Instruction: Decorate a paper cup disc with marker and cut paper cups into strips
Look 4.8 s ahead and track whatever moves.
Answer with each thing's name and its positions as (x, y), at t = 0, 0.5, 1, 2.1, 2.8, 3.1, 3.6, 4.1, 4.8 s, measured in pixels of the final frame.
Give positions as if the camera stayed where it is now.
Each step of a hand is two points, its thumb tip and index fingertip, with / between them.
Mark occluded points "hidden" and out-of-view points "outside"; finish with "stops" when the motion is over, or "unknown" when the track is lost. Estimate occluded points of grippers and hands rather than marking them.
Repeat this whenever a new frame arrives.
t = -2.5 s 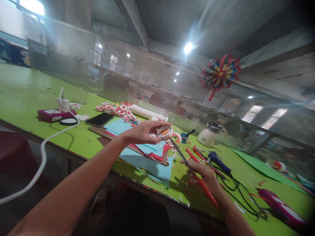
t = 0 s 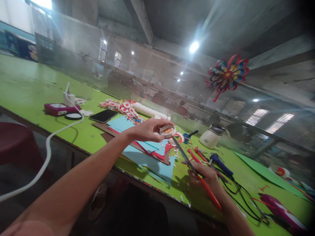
left hand: (162, 139)/(175, 128) (165, 139)/(174, 128) (167, 141)/(175, 131) (173, 141)/(177, 126) (173, 142)/(177, 125) (173, 142)/(176, 126) (173, 141)/(176, 125) (173, 141)/(176, 126) (169, 138)/(172, 128)

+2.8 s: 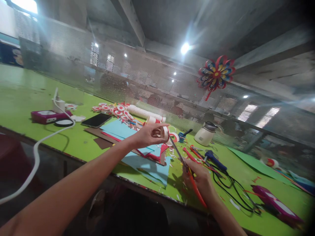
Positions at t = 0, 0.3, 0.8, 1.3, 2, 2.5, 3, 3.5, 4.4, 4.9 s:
left hand: (167, 143)/(170, 126) (166, 142)/(169, 127) (167, 141)/(169, 126) (167, 142)/(169, 126) (163, 139)/(165, 129) (166, 141)/(166, 132) (166, 141)/(166, 133) (162, 131)/(166, 124) (159, 126)/(163, 133) (160, 128)/(162, 135)
right hand: (185, 169)/(178, 160) (185, 170)/(179, 160) (185, 169)/(179, 159) (185, 169)/(179, 160) (184, 169)/(179, 161) (186, 167)/(183, 155) (185, 166)/(183, 157) (182, 170)/(178, 160) (181, 173)/(175, 168) (182, 174)/(175, 170)

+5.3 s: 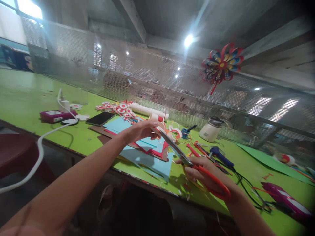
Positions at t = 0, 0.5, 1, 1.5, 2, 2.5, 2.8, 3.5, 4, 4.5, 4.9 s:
cut-down paper cup base, white and red: (158, 130) (158, 131) (158, 131) (159, 130) (160, 127) (164, 132) (164, 135) (171, 133) (169, 140) stops
large scissors with red and yellow handles: (190, 164) (190, 164) (190, 165) (190, 164) (191, 158) (184, 138) (184, 138) (187, 140) stops
left hand: (159, 124)/(162, 131) (159, 125)/(162, 131) (160, 125)/(162, 132) (160, 123)/(163, 130) (161, 122)/(166, 127) (167, 139)/(172, 127) (168, 141)/(172, 131) (166, 135)/(172, 129) (169, 146)/(175, 138) (166, 148)/(173, 138) (169, 147)/(177, 139)
right hand: (184, 169)/(176, 165) (183, 169)/(176, 167) (183, 170)/(176, 168) (181, 169)/(176, 166) (183, 163)/(178, 154) (174, 135)/(175, 126) (172, 139)/(175, 127) (176, 141)/(176, 134) (177, 142)/(179, 132) (176, 144)/(178, 133) (176, 144)/(178, 137)

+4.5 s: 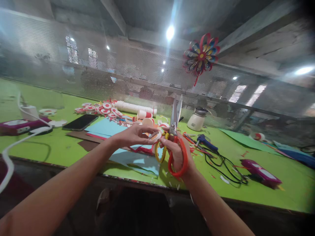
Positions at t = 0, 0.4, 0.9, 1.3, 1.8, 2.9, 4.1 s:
cut-down paper cup base, white and red: (155, 137) (156, 137) (154, 138) (148, 130) (149, 121) (143, 117) (146, 118)
large scissors with red and yellow handles: (173, 135) (174, 135) (173, 135) (173, 137) (175, 136) (174, 154) (178, 155)
left hand: (153, 144)/(160, 133) (157, 143)/(164, 133) (158, 144)/(163, 136) (155, 137)/(158, 130) (148, 125)/(152, 113) (148, 125)/(146, 110) (150, 128)/(149, 110)
right hand: (162, 138)/(164, 127) (162, 139)/(164, 131) (162, 140)/(164, 132) (162, 142)/(163, 134) (164, 142)/(165, 129) (165, 157)/(171, 147) (179, 156)/(175, 145)

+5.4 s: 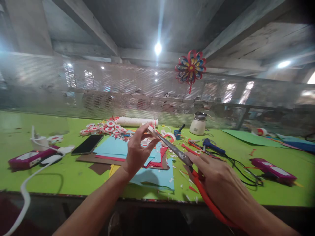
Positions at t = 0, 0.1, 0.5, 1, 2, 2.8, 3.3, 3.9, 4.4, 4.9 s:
cut-down paper cup base, white and red: (152, 132) (152, 133) (152, 133) (153, 133) (153, 134) (158, 155) (163, 195) (168, 196) (174, 197) (176, 199)
large scissors with red and yellow handles: (190, 166) (190, 165) (188, 162) (190, 164) (199, 164) (224, 182) (235, 189) (238, 188) (233, 180) (234, 183)
left hand: (157, 140)/(151, 124) (156, 140)/(150, 124) (158, 140)/(152, 125) (158, 141)/(153, 126) (157, 141)/(154, 125) (156, 153)/(164, 140) (155, 177)/(179, 181) (158, 172)/(178, 183) (161, 175)/(184, 192) (164, 176)/(185, 193)
right hand: (199, 167)/(185, 157) (197, 167)/(185, 156) (197, 164)/(183, 150) (201, 164)/(186, 152) (195, 164)/(187, 160) (213, 185)/(210, 175) (250, 188)/(223, 174) (253, 188)/(221, 171) (245, 177)/(219, 170) (244, 177)/(219, 171)

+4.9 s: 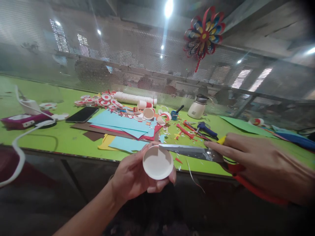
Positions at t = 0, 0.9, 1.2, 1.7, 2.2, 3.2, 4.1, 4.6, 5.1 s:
cut-down paper cup base, white and red: (158, 162) (159, 161) (159, 162) (158, 163) (158, 162) (160, 157) (152, 142) (153, 145) (153, 144)
large scissors with red and yellow handles: (217, 156) (217, 155) (218, 155) (218, 155) (218, 158) (226, 173) (193, 182) stops
left hand: (150, 144)/(168, 158) (152, 144)/(171, 160) (154, 146)/(172, 161) (152, 145)/(170, 161) (151, 144)/(170, 161) (163, 170)/(165, 145) (154, 152)/(152, 132) (155, 157)/(154, 133) (156, 156)/(152, 134)
right hand: (228, 152)/(206, 145) (230, 152)/(209, 146) (230, 153)/(210, 147) (228, 152)/(209, 145) (227, 158)/(212, 150) (222, 176)/(211, 165) (199, 194)/(188, 169) (203, 197)/(189, 173) (204, 196)/(189, 171)

